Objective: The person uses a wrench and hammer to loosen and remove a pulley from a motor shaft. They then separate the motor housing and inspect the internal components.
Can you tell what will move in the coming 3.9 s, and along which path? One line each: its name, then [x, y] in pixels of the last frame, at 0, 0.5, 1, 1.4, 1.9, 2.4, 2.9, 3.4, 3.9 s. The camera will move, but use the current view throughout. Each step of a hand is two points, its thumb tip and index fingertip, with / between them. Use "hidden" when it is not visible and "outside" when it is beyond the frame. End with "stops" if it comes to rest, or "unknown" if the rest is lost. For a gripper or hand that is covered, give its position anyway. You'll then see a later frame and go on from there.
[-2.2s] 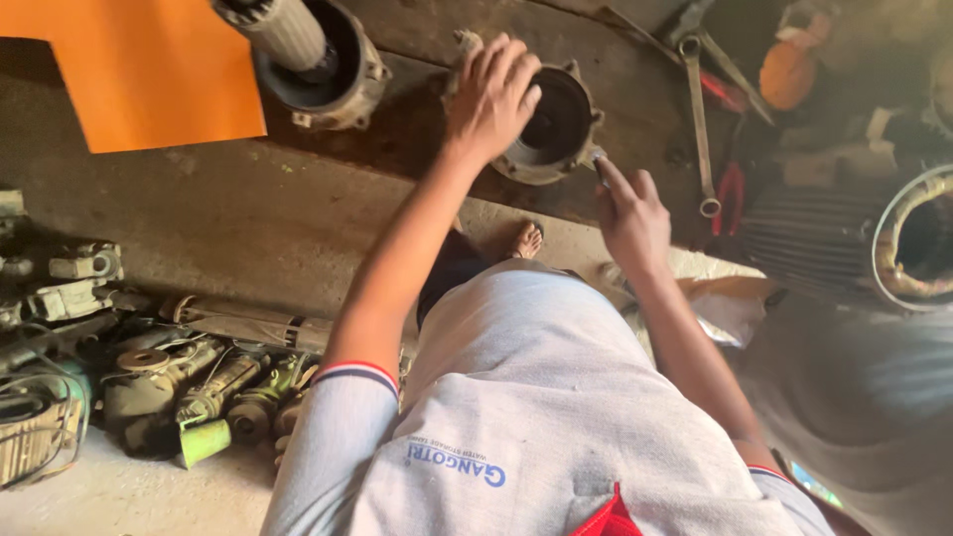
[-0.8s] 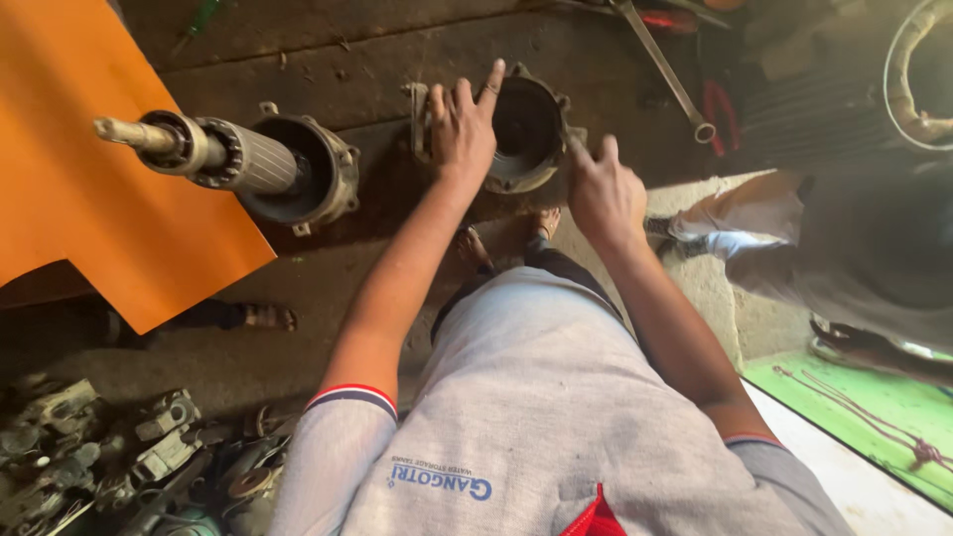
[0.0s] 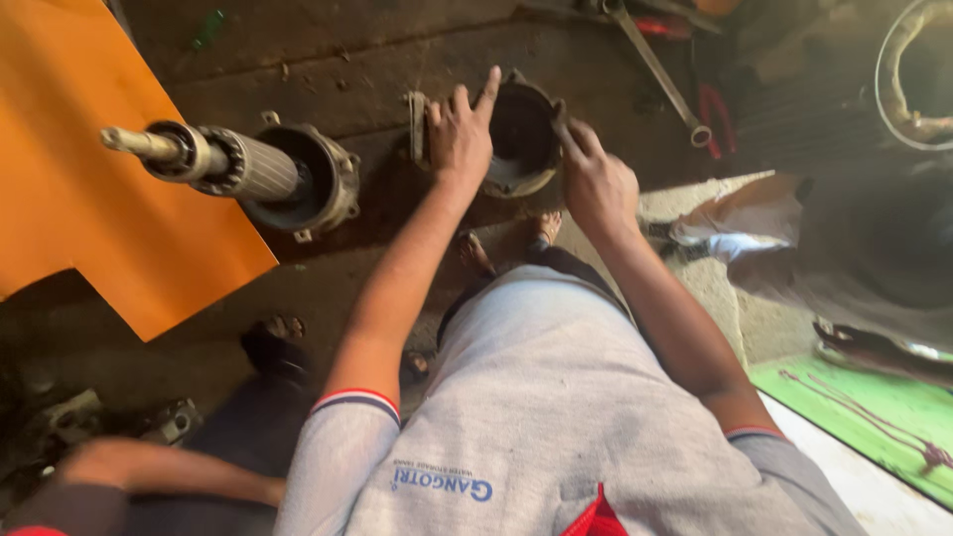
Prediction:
small flat metal scraper blade: [560, 116] [556, 111] [560, 155] [561, 134] [550, 111] [567, 149] [567, 137] stops
left hand: [469, 123]/[492, 70] [467, 120]/[489, 70] [466, 119]/[488, 69] [465, 116]/[488, 67] [465, 115]/[487, 64] [473, 114]/[516, 82] [478, 115]/[525, 85] stops
right hand: [572, 164]/[561, 133] [577, 163]/[562, 128] [574, 176]/[559, 147] [576, 177]/[563, 144] [575, 164]/[558, 132] [582, 175]/[565, 152] [592, 169]/[575, 149] [594, 166]/[573, 144] [601, 158]/[565, 139]

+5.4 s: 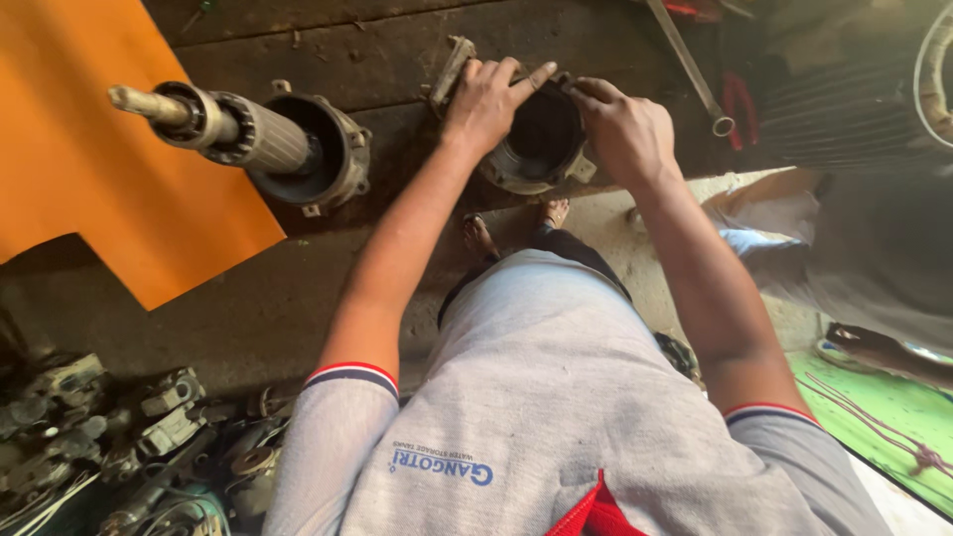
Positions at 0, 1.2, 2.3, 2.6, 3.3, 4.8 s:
small flat metal scraper blade: [566, 88] [593, 141] [579, 125] [578, 112] [573, 103] [581, 120]
left hand: [503, 97]/[553, 69] [488, 100]/[528, 57] [489, 99]/[527, 53] [489, 99]/[526, 56] [492, 99]/[527, 56] [542, 132]/[530, 125]
right hand: [597, 127]/[574, 103] [598, 177]/[599, 151] [582, 154]/[583, 124] [581, 143]/[581, 117] [583, 149]/[578, 111] [596, 156]/[590, 127]

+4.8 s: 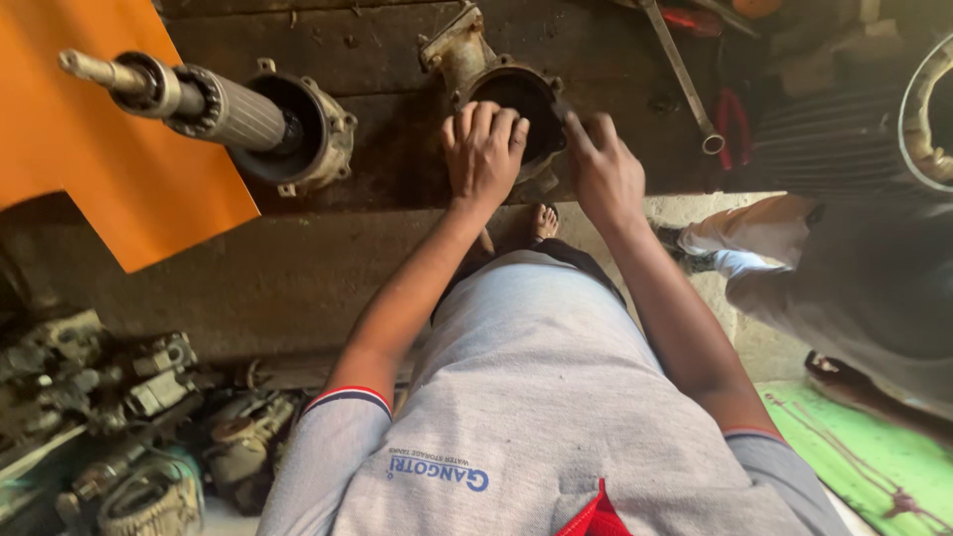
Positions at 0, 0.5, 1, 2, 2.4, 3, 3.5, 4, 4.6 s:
small flat metal scraper blade: [561, 110] [568, 106] [581, 122] [575, 122] [583, 132] [577, 132] [575, 100] [557, 84] [561, 84]
left hand: [522, 121]/[511, 113] [546, 150]/[530, 168] [520, 161]/[499, 164] [497, 164]/[496, 134] stops
right hand: [575, 149]/[570, 118] [589, 129]/[573, 97] [600, 146]/[589, 124] [594, 140]/[578, 126] [596, 140]/[579, 133] [596, 148]/[591, 147] [581, 117]/[560, 101] [575, 102]/[558, 97] [582, 98]/[558, 87]

